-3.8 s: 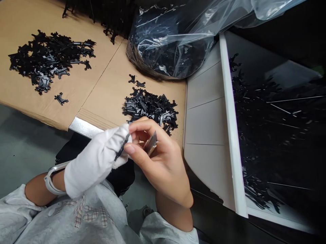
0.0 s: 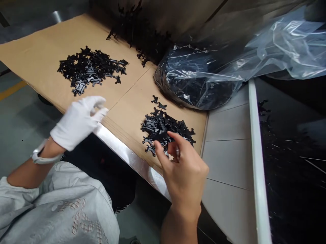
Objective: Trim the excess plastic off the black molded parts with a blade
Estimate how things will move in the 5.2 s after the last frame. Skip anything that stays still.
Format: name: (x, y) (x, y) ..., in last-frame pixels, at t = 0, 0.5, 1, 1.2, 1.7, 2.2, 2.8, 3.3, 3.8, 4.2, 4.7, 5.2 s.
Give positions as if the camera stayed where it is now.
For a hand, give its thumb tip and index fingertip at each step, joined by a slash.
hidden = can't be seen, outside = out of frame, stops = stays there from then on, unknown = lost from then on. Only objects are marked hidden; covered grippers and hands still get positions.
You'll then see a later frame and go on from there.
metal trimming blade: (178, 153) (180, 149) (135, 158) (132, 193) hidden hidden (128, 187) (145, 205) (150, 208) (147, 208) stops
black molded plastic part: (99, 110) (100, 113) hidden hidden hidden hidden (120, 175) (143, 183) (144, 200) (148, 206) (148, 213) (149, 210)
left hand: (104, 110)/(104, 103) (100, 119)/(105, 103) (113, 133)/(121, 128) (92, 149)/(96, 149) (103, 168)/(105, 160) (109, 168)/(108, 160) (115, 166)/(113, 161) (142, 164)/(134, 170) (147, 168)/(137, 188) (146, 177)/(142, 195) (142, 178)/(133, 198) (139, 174)/(132, 195)
right hand: (157, 139)/(162, 132) (161, 138)/(167, 131) (125, 158)/(124, 150) (119, 185)/(116, 181) (105, 180)/(108, 173) (106, 177)/(109, 170) (115, 175)/(116, 167) (124, 199)/(131, 174) (120, 208)/(140, 169) (134, 212)/(142, 174) (130, 208)/(139, 184) (131, 213)/(131, 178)

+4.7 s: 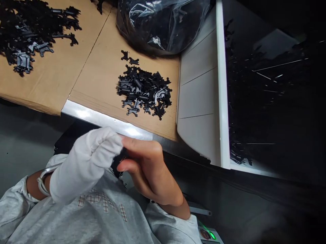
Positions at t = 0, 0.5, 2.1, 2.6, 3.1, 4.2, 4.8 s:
metal trimming blade: (127, 157) (127, 156) (139, 151) (135, 138) (135, 140) hidden (122, 153)
black molded plastic part: (120, 159) (117, 153) (112, 139) (115, 132) (113, 131) (115, 140) (112, 133)
left hand: (122, 135)/(119, 156) (118, 133)/(117, 154) (126, 122)/(117, 136) (122, 136)/(127, 138) (117, 133)/(104, 151) (117, 141)/(111, 162) (113, 126)/(109, 149)
right hand: (114, 164)/(109, 137) (115, 168)/(106, 138) (107, 144)/(112, 135) (114, 135)/(121, 137) (114, 157)/(117, 122) (115, 154)/(113, 136) (117, 162)/(116, 136)

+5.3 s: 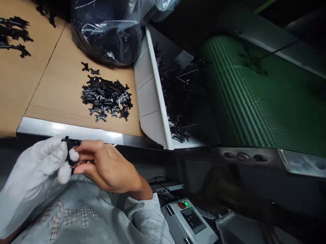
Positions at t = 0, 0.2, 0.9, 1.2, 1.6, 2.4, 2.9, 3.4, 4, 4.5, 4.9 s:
metal trimming blade: (84, 163) (85, 162) (103, 144) (107, 139) (113, 133) (110, 128) (103, 127) (91, 137) (94, 137) (126, 123) (111, 126)
black molded plastic part: hidden hidden hidden hidden hidden (98, 114) (82, 120) (89, 134) (89, 136) (88, 136) (91, 132)
right hand: (72, 170)/(71, 152) (72, 176)/(72, 155) (118, 134)/(116, 126) (117, 134)/(116, 125) (110, 136)/(107, 124) (93, 117)/(97, 123) (100, 132)/(94, 119) (90, 143)/(82, 119) (92, 146)/(87, 123) (102, 120)/(95, 124) (86, 128)/(95, 133)

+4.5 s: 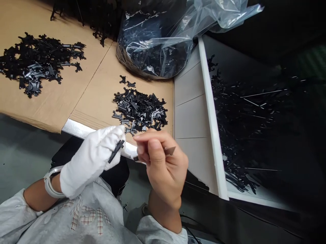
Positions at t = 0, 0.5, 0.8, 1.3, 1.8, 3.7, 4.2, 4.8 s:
metal trimming blade: (166, 152) (144, 148) (142, 149) (147, 149) (143, 160) hidden hidden (126, 153)
black molded plastic part: (116, 150) (120, 148) (123, 140) (118, 135) (124, 147) hidden hidden hidden
black molded plastic part: hidden hidden hidden hidden hidden (36, 88) (63, 105) (123, 144)
left hand: (120, 141)/(130, 140) (124, 130)/(122, 144) (122, 128)/(122, 133) (123, 139)/(114, 145) (124, 144)/(113, 160) (40, 91)/(33, 90) (34, 74)/(41, 84) (124, 143)/(114, 155)
right hand: (136, 141)/(127, 142) (116, 143)/(125, 151) (117, 139)/(125, 131) (145, 147)/(133, 127) (125, 157)/(124, 146) unknown

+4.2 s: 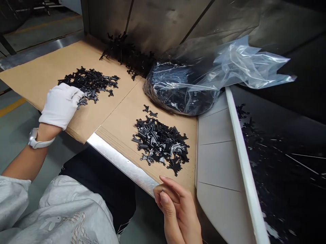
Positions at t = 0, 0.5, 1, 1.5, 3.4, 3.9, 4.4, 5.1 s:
metal trimming blade: hidden (149, 182) (168, 198) (164, 203) (162, 210) (166, 190) (177, 191) (159, 189)
black molded plastic part: (95, 121) (146, 172) (142, 170) (140, 174) (148, 195) (146, 187) (145, 180) (144, 176)
left hand: (82, 95)/(84, 101) (146, 171)/(135, 181) (144, 168)/(135, 175) (142, 162)/(131, 182) (150, 180)/(156, 201) unknown
right hand: (161, 191)/(157, 177) (138, 182)/(149, 154) (144, 192)/(161, 159) (146, 180)/(139, 174) (152, 220)/(155, 181) (158, 190)/(151, 170) (160, 179)/(156, 192) (145, 190)/(154, 174)

